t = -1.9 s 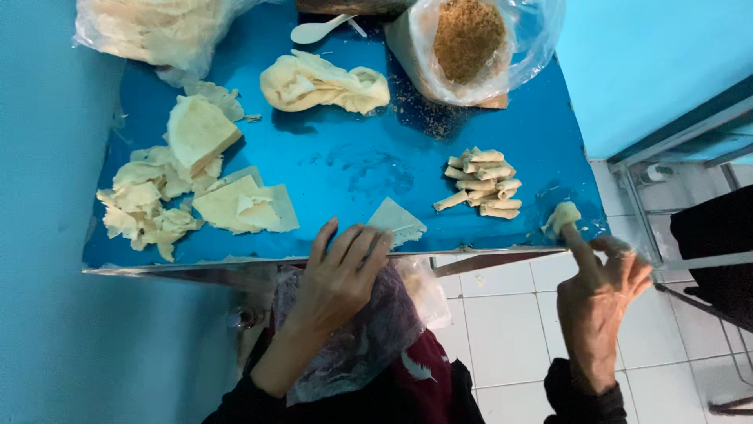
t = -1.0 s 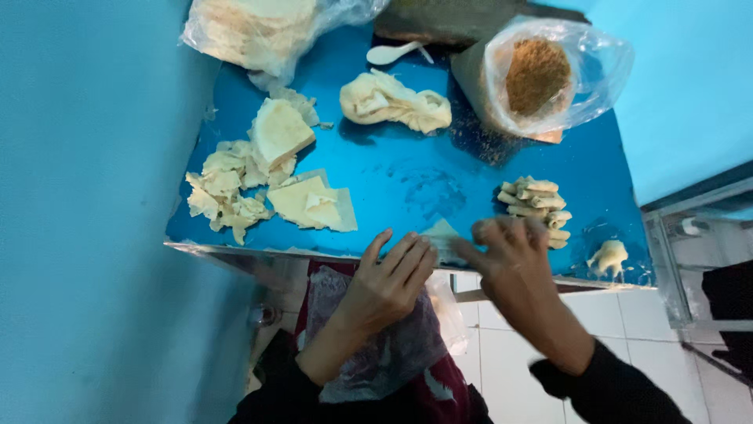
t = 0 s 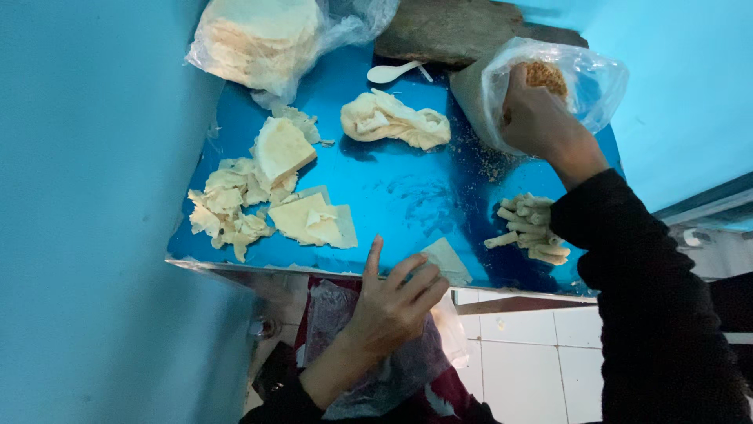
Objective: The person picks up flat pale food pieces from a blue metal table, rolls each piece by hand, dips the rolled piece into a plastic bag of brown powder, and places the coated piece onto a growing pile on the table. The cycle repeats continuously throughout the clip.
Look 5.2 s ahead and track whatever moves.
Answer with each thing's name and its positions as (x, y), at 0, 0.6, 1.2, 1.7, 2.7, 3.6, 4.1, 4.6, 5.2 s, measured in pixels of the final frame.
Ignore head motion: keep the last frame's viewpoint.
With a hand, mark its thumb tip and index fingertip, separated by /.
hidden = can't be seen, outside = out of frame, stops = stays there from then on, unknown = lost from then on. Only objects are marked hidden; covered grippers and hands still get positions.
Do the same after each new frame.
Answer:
left hand: (435, 291)/(441, 283) (415, 265)/(405, 263) (411, 264)/(403, 266) (420, 269)/(410, 271) (430, 284)/(439, 273) (438, 265)/(442, 255) (436, 270)/(434, 267) (434, 266)/(437, 249) (433, 301)/(429, 266)
right hand: (508, 114)/(520, 75) (534, 108)/(556, 71) (457, 277)/(450, 243) (481, 279)/(480, 243) (475, 271)/(471, 233) (453, 271)/(462, 207) (455, 272)/(458, 225) (456, 272)/(458, 230) (472, 295)/(460, 258)

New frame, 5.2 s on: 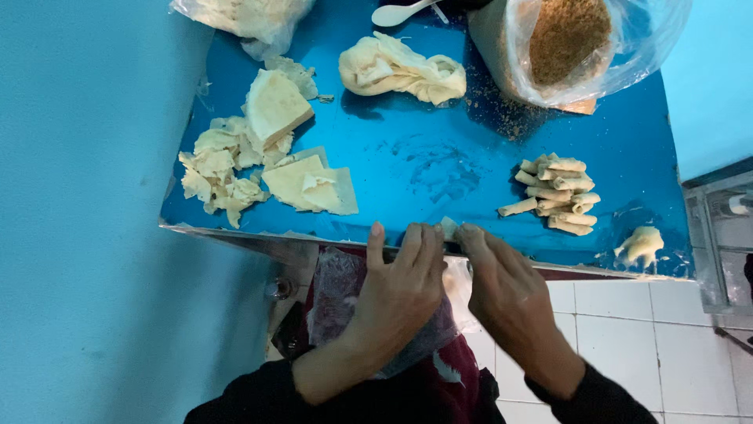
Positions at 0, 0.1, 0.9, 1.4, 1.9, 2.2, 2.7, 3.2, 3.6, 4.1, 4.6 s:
thin pale pastry wrapper: hidden hidden (323, 180) (433, 197) (443, 205) (440, 214) (435, 215) (440, 217) (431, 218) (420, 219) (434, 217)
left hand: (437, 268)/(433, 231) (449, 263)/(440, 218) (348, 187)/(341, 180) (395, 185)/(398, 165) (427, 258)/(430, 224) (416, 253)/(423, 230) (408, 255)/(421, 233) (412, 252)/(426, 235) (391, 230)/(383, 216) (403, 227)/(391, 223) (406, 228)/(395, 225)
right hand: (479, 262)/(466, 223) (479, 267)/(464, 221) (471, 205)/(487, 162) (454, 195)/(480, 133) (667, 312)/(641, 266) (514, 232)/(473, 208) (482, 240)/(442, 211) (530, 59)/(542, 31) (534, 42)/outside (427, 220)/(437, 192) (468, 224)/(475, 188)

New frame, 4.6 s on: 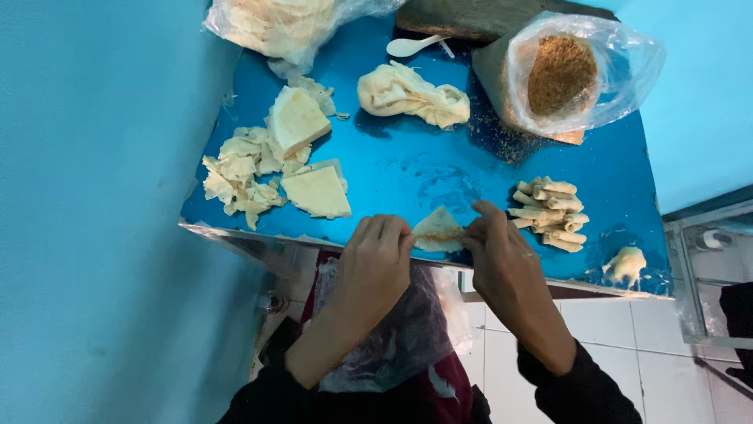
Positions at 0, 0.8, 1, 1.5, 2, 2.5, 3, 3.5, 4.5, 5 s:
thin pale pastry wrapper: (439, 232) (444, 228) (438, 224) (437, 223) (443, 218) (438, 234) (436, 221) (464, 200) (528, 153) (528, 153)
left hand: (413, 241)/(404, 238) (424, 244)/(431, 229) (423, 235)/(425, 232) (418, 240)/(423, 228) (417, 236)/(422, 222) (416, 257)/(415, 245) (429, 232)/(408, 175) (326, 198)/(323, 193) (318, 190)/(301, 162) (320, 195)/(300, 159)
right hand: (469, 240)/(477, 207) (448, 263)/(451, 212) (442, 235)/(436, 191) (456, 242)/(449, 208) (454, 232)/(452, 195) (460, 243)/(454, 217) (472, 264)/(457, 197) (563, 213)/(591, 181) (332, 186)/(331, 147) (339, 196)/(333, 145)

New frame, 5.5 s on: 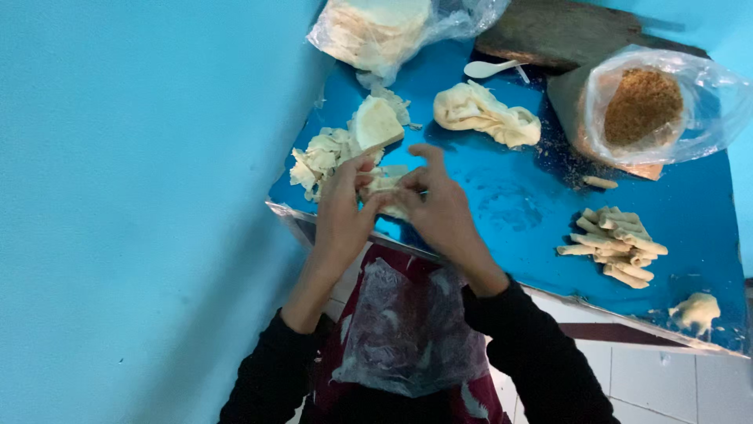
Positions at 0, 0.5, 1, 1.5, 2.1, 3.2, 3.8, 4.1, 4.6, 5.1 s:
thin pale pastry wrapper: (384, 184) (513, 180) (516, 225) (500, 257) (502, 257) (496, 253) (494, 249) (493, 246) (479, 247) (492, 246)
left hand: (388, 194)/(370, 159) (389, 198)/(383, 169) (494, 218)/(503, 210) (463, 270)/(485, 257) (477, 292)/(487, 265) (475, 285)/(480, 263) (467, 259)/(463, 243) (468, 258)/(456, 243) (466, 254)/(457, 245) (472, 253)/(464, 248)
right hand: (400, 195)/(415, 154) (527, 209)/(550, 153) (530, 227)/(551, 176) (679, 354)/(663, 317) (707, 371)/(670, 330) (679, 177)/(640, 159) (616, 124)/(630, 92) (647, 94)/(683, 58) (486, 248)/(500, 228) (513, 260)/(517, 231)

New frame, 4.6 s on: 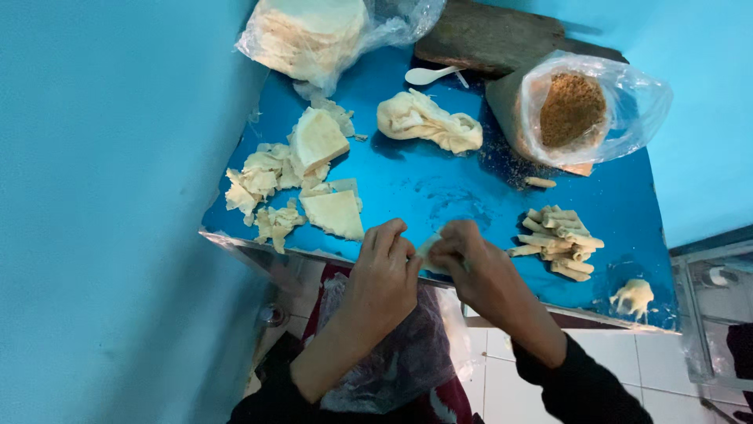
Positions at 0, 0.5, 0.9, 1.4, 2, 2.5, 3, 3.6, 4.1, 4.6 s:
thin pale pastry wrapper: (540, 181) (540, 181) (540, 181) (540, 181) (540, 181) (540, 181) (540, 181) (538, 186) (576, 200) hidden
thin pale pastry wrapper: (432, 253) (444, 252) (447, 251) (446, 245) (447, 241) (449, 240) (445, 252) (449, 237) (471, 286) (495, 312)
pile of small pastry rolls: (561, 240) (561, 240) (561, 240) (561, 240) (561, 240) (561, 240) (561, 240) (561, 240) (561, 240) (555, 255)
left hand: (420, 261)/(410, 254) (426, 260)/(417, 256) (427, 273)/(434, 258) (428, 262)/(439, 247) (434, 263)/(433, 256) (428, 247)/(431, 239) (425, 267)/(426, 257) (446, 241)/(442, 238) (478, 285)/(494, 282) (469, 295)/(490, 291)
right hand: (438, 254)/(450, 233) (465, 263)/(465, 235) (476, 262)/(480, 226) (470, 280)/(459, 230) (463, 266)/(461, 228) (457, 252)/(457, 210) (460, 259)/(464, 220) (549, 202)/(537, 175) (576, 208)/(578, 185) (530, 249)/(531, 221)

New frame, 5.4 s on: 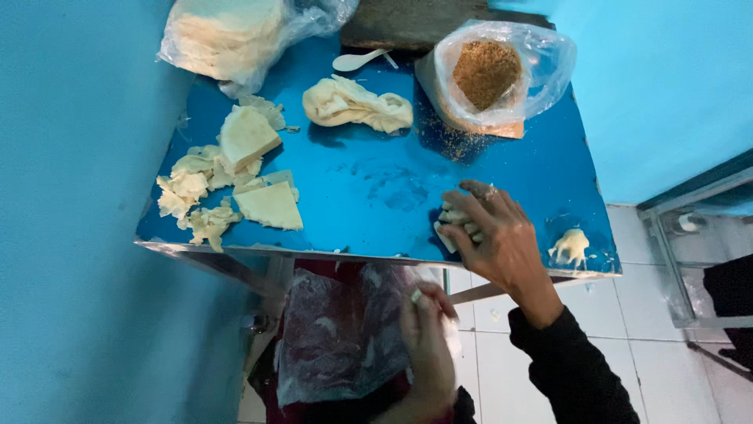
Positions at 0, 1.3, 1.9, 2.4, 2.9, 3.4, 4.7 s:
pile of small pastry rolls: (461, 226) (513, 193) (494, 188) (543, 261) (438, 373) (497, 372) hidden
left hand: (428, 289)/(440, 284) (522, 145)/(526, 148) (439, 153)/(451, 137) (418, 238)/(419, 205) (398, 305)/(407, 294) (430, 339)/(441, 335) (241, 325)/(246, 317)
right hand: (441, 231)/(447, 198) (535, 192)/(508, 162) (527, 181)/(511, 167) (587, 244)/(568, 228) (456, 343)/(434, 329) (516, 357)/(500, 346) (465, 307)/(459, 307)

